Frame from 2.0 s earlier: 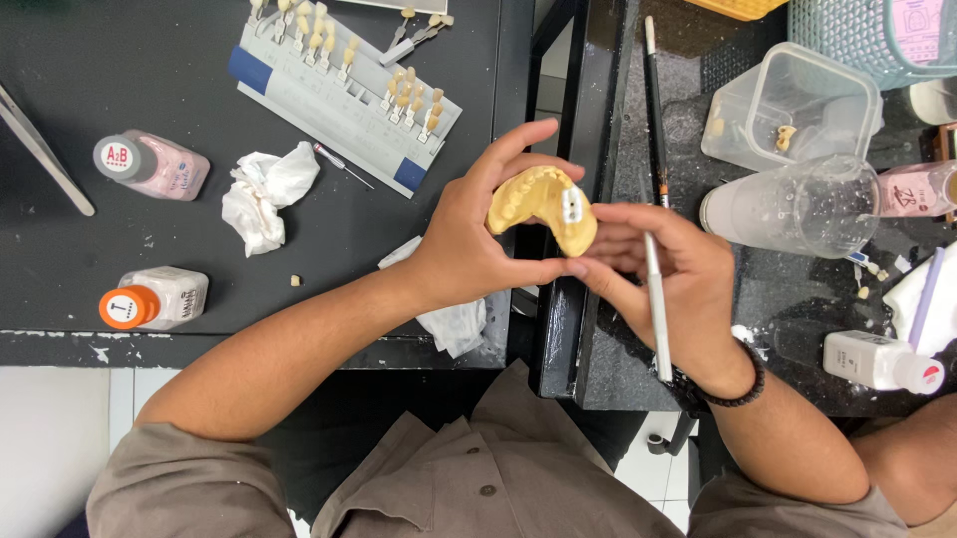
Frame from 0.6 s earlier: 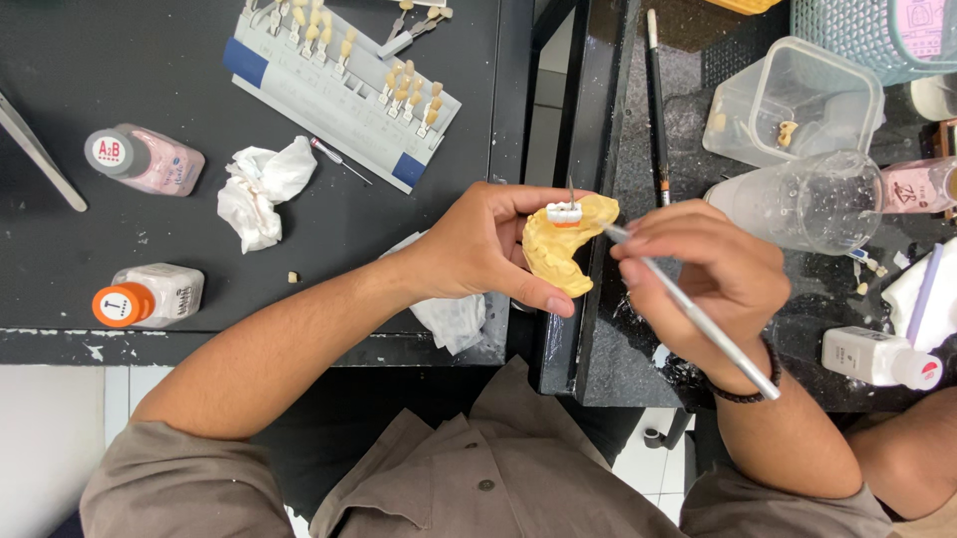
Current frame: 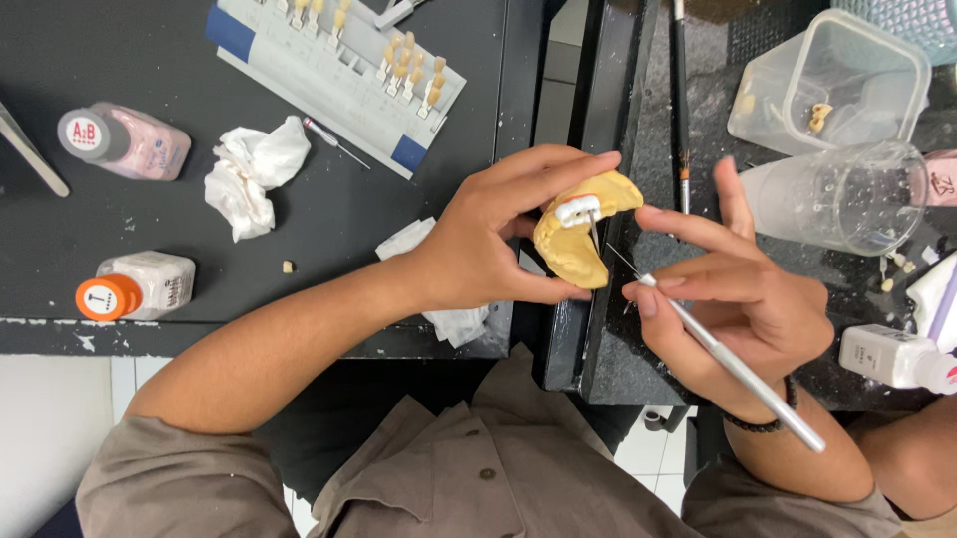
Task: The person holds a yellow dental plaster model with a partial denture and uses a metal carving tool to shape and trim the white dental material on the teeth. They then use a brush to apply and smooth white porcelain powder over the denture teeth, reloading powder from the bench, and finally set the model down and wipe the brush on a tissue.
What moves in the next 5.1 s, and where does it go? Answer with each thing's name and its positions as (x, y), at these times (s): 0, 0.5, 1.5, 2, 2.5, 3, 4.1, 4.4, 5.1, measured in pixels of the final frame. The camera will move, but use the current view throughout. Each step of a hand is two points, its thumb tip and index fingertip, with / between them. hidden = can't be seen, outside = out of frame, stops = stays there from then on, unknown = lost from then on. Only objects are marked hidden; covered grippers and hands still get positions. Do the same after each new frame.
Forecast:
metal carving knife: (718, 350) (662, 351) (674, 359) (698, 365) (673, 341) stops
left hand: (580, 298)/(611, 162) (580, 293)/(608, 152) (575, 303)/(607, 170) (579, 291)/(603, 168) (581, 280)/(600, 173) stops
right hand: (647, 276)/(677, 275) (607, 285)/(625, 288) (603, 281)/(633, 283) (635, 279)/(663, 288) (612, 270)/(641, 270) stops

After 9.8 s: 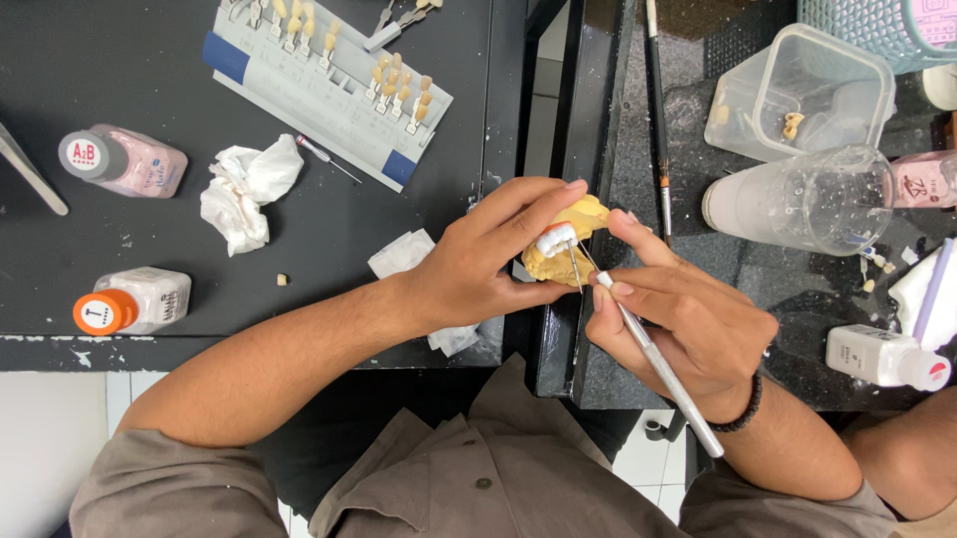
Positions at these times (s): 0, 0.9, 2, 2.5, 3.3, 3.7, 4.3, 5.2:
yellow dental plaster model: (559, 242) (563, 307) (543, 245) (550, 245) (562, 263) stops
metal carving knife: (650, 350) (738, 355) (779, 304) (727, 310) (657, 382) (649, 382) stops
left hand: (569, 293)/(582, 188) (572, 365)/(597, 238) (555, 295)/(561, 190) (567, 305)/(576, 192) (573, 307)/(581, 205) stops
right hand: (593, 284)/(622, 288) (711, 296)/(736, 291) (703, 243)/(728, 249) (660, 255)/(694, 260) (587, 312)/(618, 313) (576, 316)/(611, 317) stops

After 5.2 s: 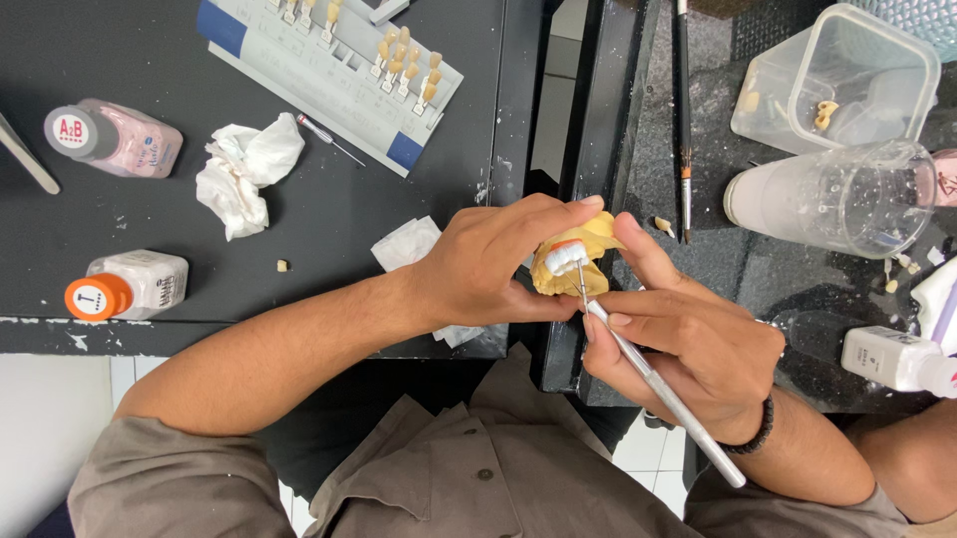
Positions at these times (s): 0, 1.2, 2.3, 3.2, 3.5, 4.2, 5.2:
yellow dental plaster model: (570, 256) (567, 258) (567, 259) (562, 298) (558, 351) (565, 204) (570, 276)
metal carving knife: (658, 383) (659, 385) (661, 388) (732, 371) (753, 364) (682, 284) (646, 296)
left hand: (579, 299)/(595, 196) (581, 309)/(592, 198) (584, 310)/(594, 198) (558, 379)/(586, 281) (534, 434)/(586, 331) (587, 280)/(553, 133) (551, 316)/(606, 185)
right hand: (583, 313)/(623, 316) (582, 312)/(619, 312) (584, 316)/(621, 313) (674, 305)/(711, 295) (702, 302)/(737, 302) (604, 249)/(638, 216) (577, 274)/(598, 240)

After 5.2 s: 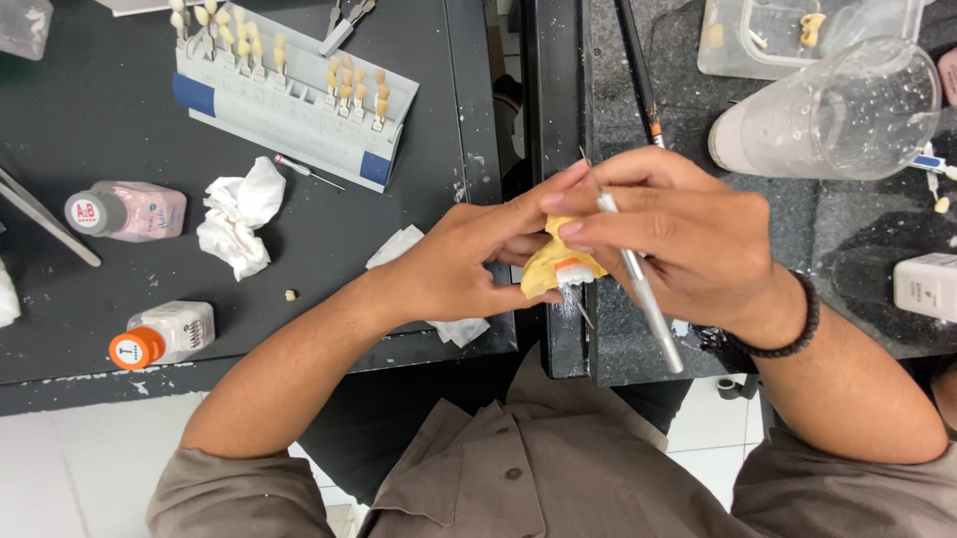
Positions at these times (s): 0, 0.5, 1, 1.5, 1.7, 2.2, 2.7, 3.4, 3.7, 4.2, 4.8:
yellow dental plaster model: (561, 259) (575, 242) (559, 221) (551, 186) (549, 180) (580, 198) stops
metal carving knife: (632, 266) (680, 249) (762, 219) (771, 227) (747, 244) (724, 260) (715, 254) (711, 255) stops
left hand: (558, 301)/(584, 158) (560, 313)/(583, 162) (563, 262)/(555, 168) (542, 198)/(561, 171) (540, 193)/(560, 163) (560, 215)/(590, 192) (560, 215)/(593, 184) (555, 218)/(596, 190) stops
right hand: (562, 255)/(569, 218) (605, 193)/(617, 144) (825, 194)/(659, 144) (698, 189)/(692, 188) (654, 210)/(676, 189) (617, 215)/(639, 208) (614, 209)/(635, 208) (607, 211)/(623, 208) stops

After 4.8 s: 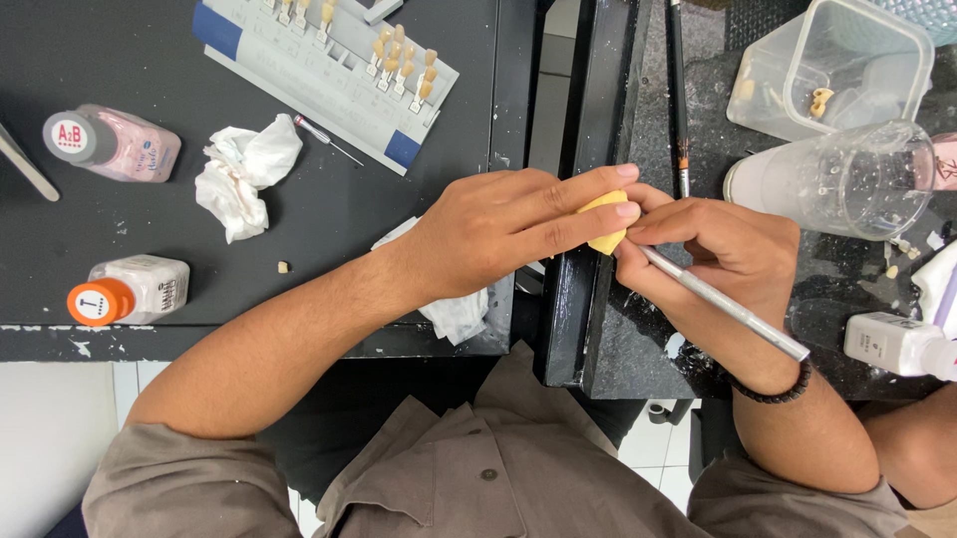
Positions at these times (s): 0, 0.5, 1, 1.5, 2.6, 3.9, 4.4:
yellow dental plaster model: (600, 218) (597, 216) (585, 210) (591, 241) (594, 220) (594, 227) (593, 228)
metal carving knife: (709, 291) (708, 295) (726, 298) (777, 275) (695, 312) stops
left hand: (566, 234)/(620, 209) (562, 232)/(616, 210) (554, 214)/(602, 188) (564, 231)/(619, 207) (563, 233)/(610, 211) (568, 230)/(615, 224) (565, 232)/(613, 226)
right hand: (616, 236)/(634, 233) (612, 237)/(635, 234) (637, 236)/(658, 232) (695, 211)/(724, 222) (608, 241)/(627, 238) (600, 252)/(621, 246) (601, 251)/(623, 244)

